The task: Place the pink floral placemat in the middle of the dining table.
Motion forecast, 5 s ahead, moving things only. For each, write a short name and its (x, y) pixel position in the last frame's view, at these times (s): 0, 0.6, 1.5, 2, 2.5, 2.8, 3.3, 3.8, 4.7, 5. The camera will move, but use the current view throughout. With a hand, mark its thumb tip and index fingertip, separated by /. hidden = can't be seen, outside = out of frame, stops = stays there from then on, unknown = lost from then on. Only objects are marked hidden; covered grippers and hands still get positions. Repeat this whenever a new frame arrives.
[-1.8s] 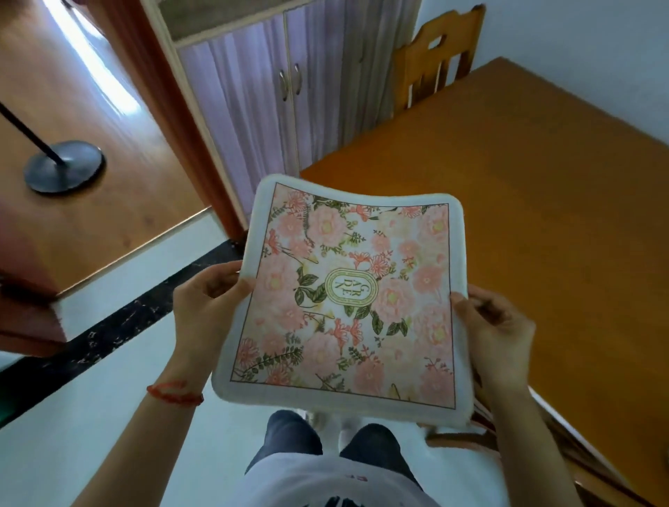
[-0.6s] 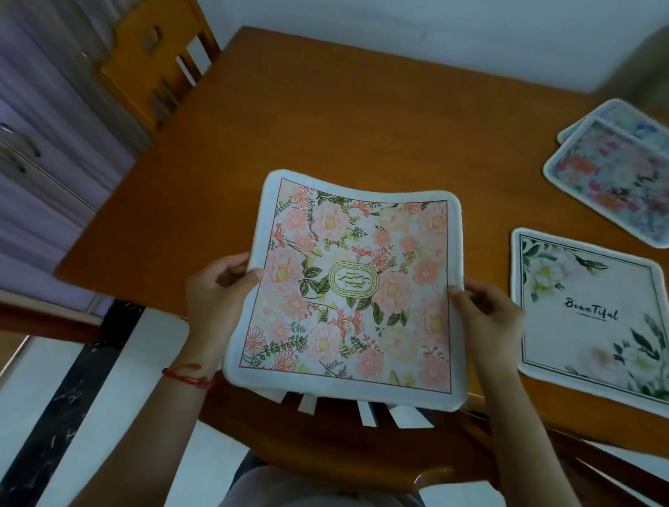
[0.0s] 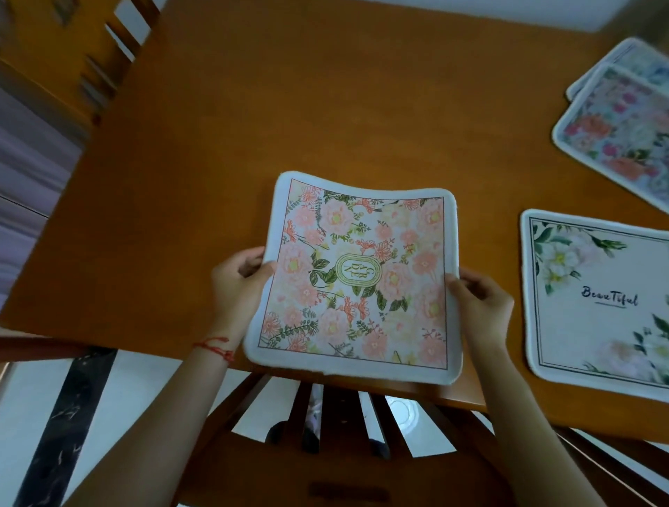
pink floral placemat: (358, 270) (362, 265) (360, 256) (360, 254) (359, 251) (359, 251) (359, 252) (358, 250) (364, 253) (369, 252)
left hand: (273, 265)/(271, 243) (279, 259)/(275, 245) (281, 283)/(273, 261) unknown
right hand: (450, 275)/(450, 269) (443, 274)/(444, 269) (434, 254)/(437, 241) unknown

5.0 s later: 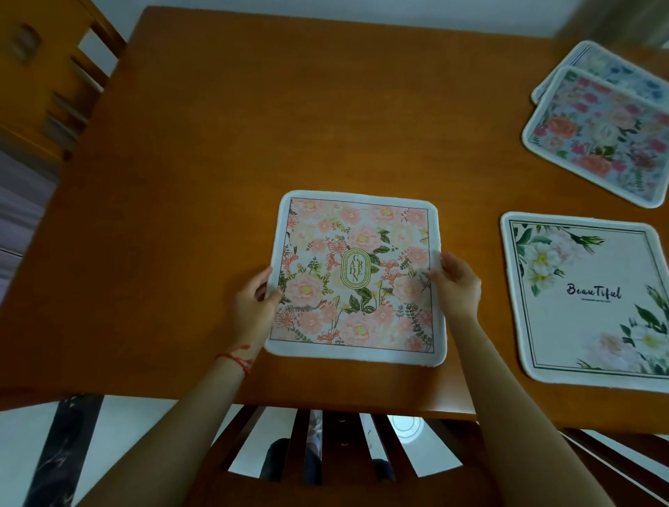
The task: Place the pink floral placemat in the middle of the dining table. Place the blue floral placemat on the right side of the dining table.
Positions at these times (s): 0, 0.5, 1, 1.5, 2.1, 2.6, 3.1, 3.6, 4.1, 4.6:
left hand: (279, 290)/(273, 269) (284, 287)/(277, 263) (285, 293)/(276, 269) (285, 296)/(275, 272) (288, 291)/(279, 272) (311, 317)/(300, 290) (328, 385)/(310, 332) outside/(309, 419) outside outside
right hand: (430, 267)/(436, 252) (434, 272)/(438, 255) (433, 279)/(438, 259) (434, 279)/(438, 259) (433, 282)/(446, 264) (433, 297)/(438, 278) (429, 366)/(441, 334) outside/(455, 491) outside outside

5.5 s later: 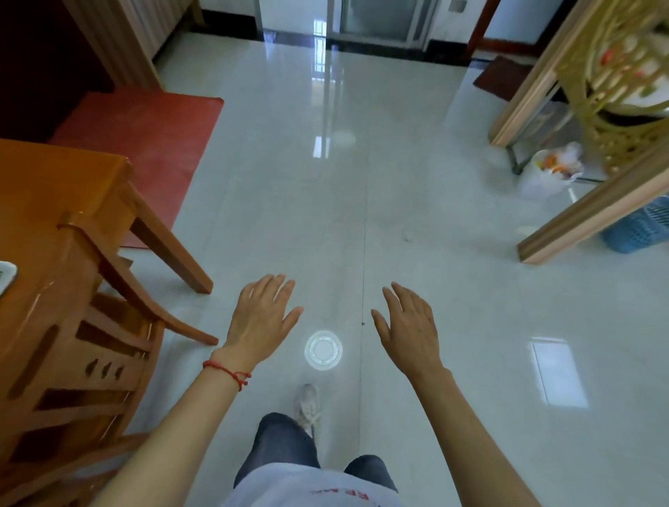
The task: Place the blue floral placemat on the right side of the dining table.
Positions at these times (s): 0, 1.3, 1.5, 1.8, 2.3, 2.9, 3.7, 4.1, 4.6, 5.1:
left hand: (301, 295)/(284, 294) (226, 65)/(216, 86) (190, 44)/(182, 61) (153, 25)/(145, 44) (89, 4)/(83, 30) outside outside outside outside outside
right hand: (378, 297)/(384, 298) (273, 51)/(280, 61) (236, 25)/(245, 36) (196, 8)/(202, 11) outside outside outside outside outside outside

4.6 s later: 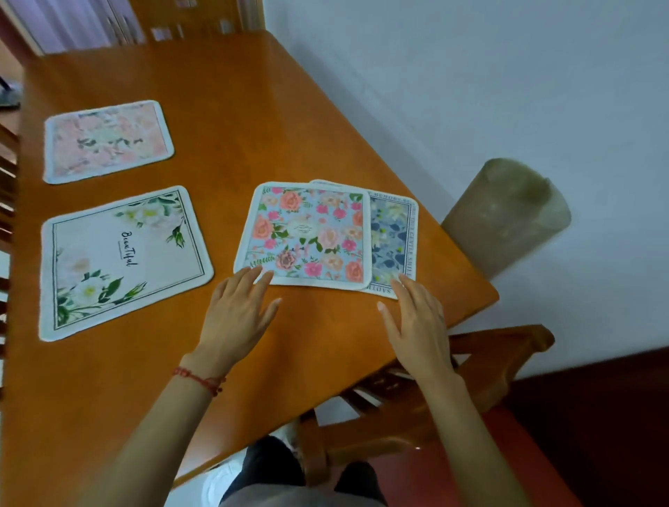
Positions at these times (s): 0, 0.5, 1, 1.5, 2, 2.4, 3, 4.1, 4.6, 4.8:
light blue placemat with pink flowers: (305, 230) (305, 230) (305, 230) (304, 229) (306, 233) (305, 234) (295, 245) (277, 372) outside outside
left hand: (280, 299)/(265, 285) (263, 250)/(247, 248) (258, 229)/(244, 229) (263, 229)/(252, 225) (257, 228)/(252, 223) (255, 225)/(250, 223) (237, 235)/(231, 232) (171, 404)/(159, 390) outside outside
right hand: (380, 301)/(391, 285) (357, 251)/(371, 244) (358, 238)/(368, 228) (362, 233)/(369, 226) (365, 237)/(367, 232) (366, 233)/(369, 232) (365, 233)/(368, 232) (376, 321)/(382, 314) (247, 461)/(251, 460) outside

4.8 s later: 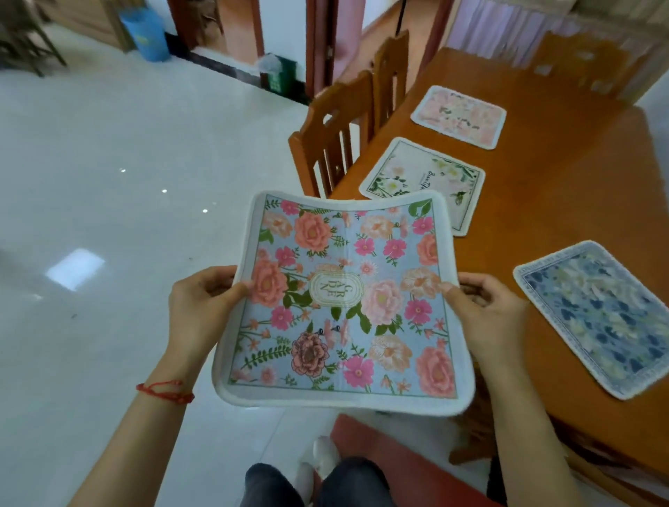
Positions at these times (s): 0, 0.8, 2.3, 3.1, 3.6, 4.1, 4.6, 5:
light blue placemat with pink flowers: (336, 287) (110, 310) outside (83, 59) (179, 38) (231, 9) outside outside
left hand: (253, 279)/(249, 270) (3, 370)/outside outside (45, 47)/(43, 43) (153, 24)/(152, 20) (213, 0)/outside outside outside
right hand: (443, 279)/(451, 279) (203, 241)/(199, 235) (51, 86)/(52, 81) (137, 61)/(140, 59) (221, 45)/(226, 47) (264, 17)/(262, 11) (310, 1)/(310, 0) outside

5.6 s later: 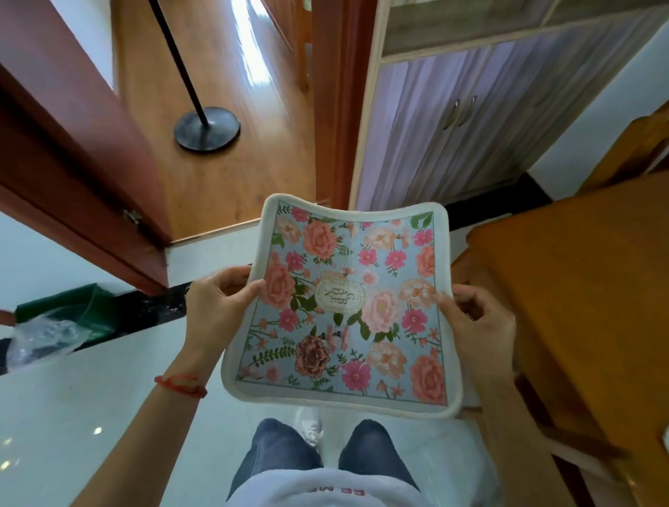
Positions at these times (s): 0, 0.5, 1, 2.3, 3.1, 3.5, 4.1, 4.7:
light blue placemat with pink flowers: (340, 295) (397, 182) (458, 121) (596, 62) outside outside outside outside
left hand: (269, 281)/(264, 265) (343, 166)/(344, 153) (412, 100)/(418, 92) (561, 38)/(568, 34) (641, 13)/(647, 11) outside outside outside
right hand: (436, 295)/(440, 293) (475, 191)/(479, 192) (530, 141)/(535, 136) (659, 92)/(665, 91) outside outside outside outside

